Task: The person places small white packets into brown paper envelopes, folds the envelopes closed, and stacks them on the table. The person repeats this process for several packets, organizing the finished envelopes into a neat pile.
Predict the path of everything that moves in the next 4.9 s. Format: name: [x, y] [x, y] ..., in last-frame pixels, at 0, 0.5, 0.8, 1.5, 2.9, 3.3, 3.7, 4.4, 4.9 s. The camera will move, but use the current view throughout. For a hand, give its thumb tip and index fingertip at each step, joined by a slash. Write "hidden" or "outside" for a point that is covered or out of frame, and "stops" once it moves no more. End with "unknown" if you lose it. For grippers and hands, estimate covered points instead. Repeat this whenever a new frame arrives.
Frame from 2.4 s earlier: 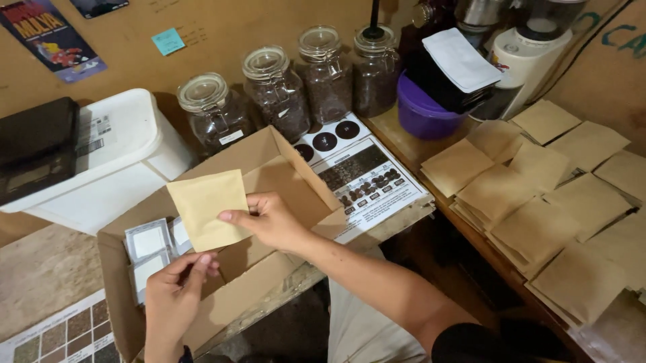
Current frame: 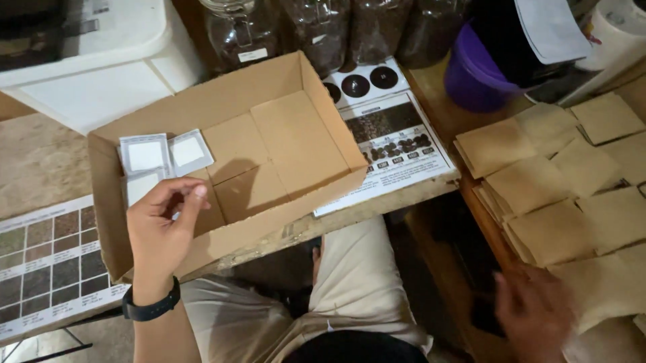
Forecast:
single white packet: [189, 152] [189, 152] [189, 152] [174, 145] [151, 147] [146, 151] hidden hidden hidden
stack of white packets: [144, 155] [144, 155] [144, 155] [144, 155] [144, 155] [144, 155] [138, 149] [108, 143] [117, 146]
left hand: [201, 189]/[204, 190] [103, 208]/[87, 198] [40, 266]/[57, 228] [71, 248]/[80, 229] [84, 242]/[87, 234] [82, 244]/[94, 237] [84, 244]/[96, 237] [87, 243]/[96, 238] [91, 242]/[98, 238]
right hand: [503, 271]/[513, 275] [378, 214]/[378, 209] [220, 174]/[215, 161] [169, 163]/[188, 128] [145, 152]/[178, 148] [125, 156]/[167, 145] [108, 158]/[154, 145] [74, 155]/[116, 125] [106, 165]/[120, 133]

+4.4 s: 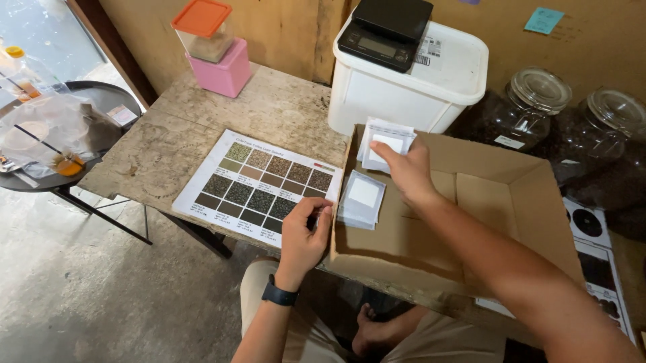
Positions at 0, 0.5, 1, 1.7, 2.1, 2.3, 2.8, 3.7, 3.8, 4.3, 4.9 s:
stack of white packets: [386, 145] [414, 159] [422, 206] [423, 206] [391, 218] [360, 214] [233, 149] [214, 145] [217, 150] stops
stack of white packets: [361, 199] [361, 199] [361, 199] [361, 199] [361, 199] [361, 199] [361, 199] [361, 199] [361, 199] [361, 199] [366, 213]
left hand: [328, 205]/[332, 206] [329, 206]/[331, 206] [334, 207]/[335, 208] [323, 209]/[331, 198] [397, 242]/[379, 202] [364, 231]/[341, 191] [239, 157]/[218, 149] [226, 123]/[192, 109] [251, 118]/[229, 102] [369, 217]/[386, 176] [375, 241]/[374, 186]
right hand: [365, 140]/[389, 134] [396, 166]/[409, 148] [426, 226]/[429, 197] [408, 223]/[417, 193] [398, 221]/[384, 195] [396, 243]/[392, 212] [437, 263]/[437, 236] [433, 258]/[436, 234] [434, 258]/[437, 234] [435, 258]/[439, 237] [438, 256]/[442, 236]

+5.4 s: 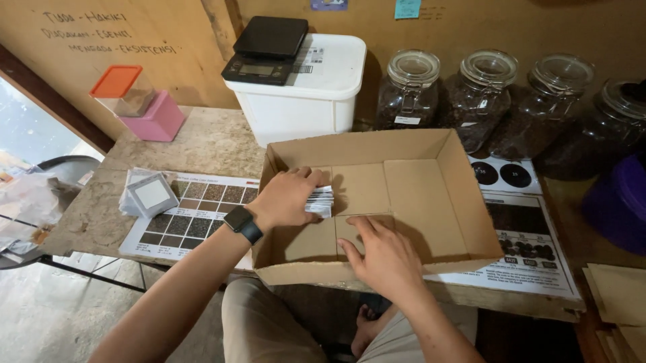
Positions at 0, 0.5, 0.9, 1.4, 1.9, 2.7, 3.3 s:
stack of white packets: [318, 201] [319, 195] [349, 227] [369, 214] [277, 189] [199, 152] [197, 152]
left hand: [317, 218]/[321, 184] [318, 213]/[321, 185] [344, 249]/[349, 211] [392, 254]/[335, 168] [303, 200]/[272, 145] [217, 157]/[183, 140] [213, 154]/[181, 136]
right hand: [341, 242]/[350, 224] [341, 242]/[354, 209] [352, 249]/[363, 214] [364, 239]/[394, 223] [325, 259]/[339, 234] [325, 253]/[338, 236] [325, 252]/[337, 236]

